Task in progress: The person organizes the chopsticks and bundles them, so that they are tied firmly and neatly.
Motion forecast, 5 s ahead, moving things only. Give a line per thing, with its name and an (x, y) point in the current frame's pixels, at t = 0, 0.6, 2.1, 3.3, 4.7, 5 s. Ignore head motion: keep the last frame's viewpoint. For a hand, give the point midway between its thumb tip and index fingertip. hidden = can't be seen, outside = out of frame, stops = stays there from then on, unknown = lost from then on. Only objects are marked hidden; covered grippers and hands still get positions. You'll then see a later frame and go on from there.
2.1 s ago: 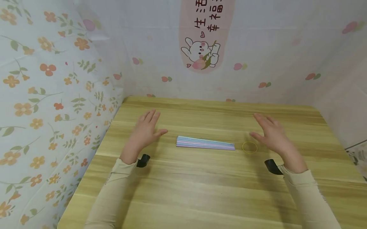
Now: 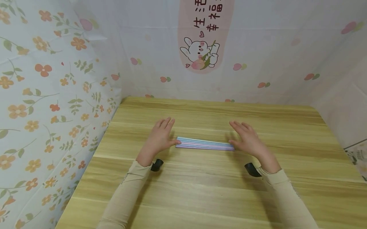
left hand: (179, 131) (183, 133) (187, 140) (188, 144) stops
right hand: (233, 133) (228, 136) (219, 145) (220, 147) stops

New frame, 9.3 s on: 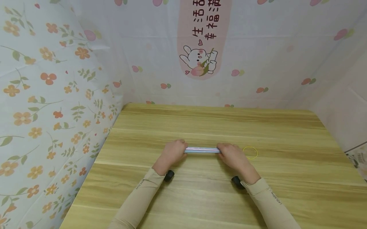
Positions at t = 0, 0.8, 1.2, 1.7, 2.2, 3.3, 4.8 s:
right hand: (222, 154) (229, 151) (227, 148) (226, 148) (224, 148) (227, 145) (225, 143)

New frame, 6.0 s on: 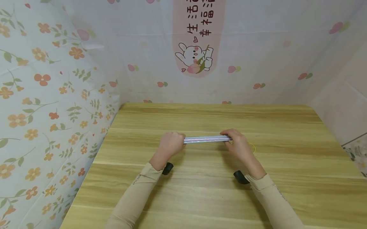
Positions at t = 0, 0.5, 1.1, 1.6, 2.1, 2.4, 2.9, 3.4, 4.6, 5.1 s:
yellow rubber band: (251, 149) (251, 149) (251, 149) (251, 149) (251, 149) (251, 149) (251, 149) (251, 149) (243, 146) (241, 151)
right hand: (225, 138) (237, 139) (238, 133) (236, 132) (234, 133) (235, 133) (243, 142) (245, 153) (246, 148) (244, 155)

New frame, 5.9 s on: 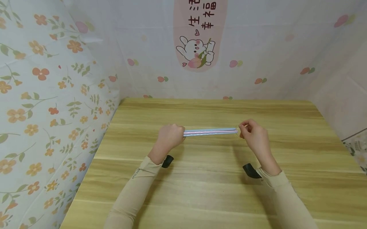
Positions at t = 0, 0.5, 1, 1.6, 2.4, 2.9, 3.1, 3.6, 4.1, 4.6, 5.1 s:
yellow rubber band: (239, 131) (233, 131) (228, 131) (230, 133) (225, 136) (230, 132) (233, 131) (235, 128) (233, 127) (229, 129) (232, 128)
left hand: (182, 136) (184, 135) (183, 134) (182, 133) (182, 134) (182, 132) (182, 132) (182, 132) (182, 130) stops
right hand: (242, 126) (236, 125) (232, 133) (235, 137) (229, 137) (238, 129) (239, 128) (238, 126) (234, 125) (233, 125) (240, 126)

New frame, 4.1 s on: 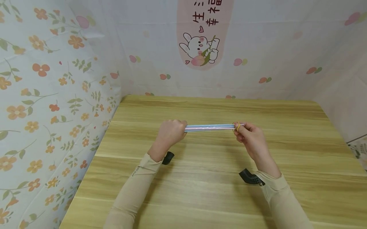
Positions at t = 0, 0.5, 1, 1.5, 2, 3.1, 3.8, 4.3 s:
right hand: (237, 125) (237, 125) (243, 126) (241, 132) (236, 143) (240, 130) (245, 129) (240, 125)

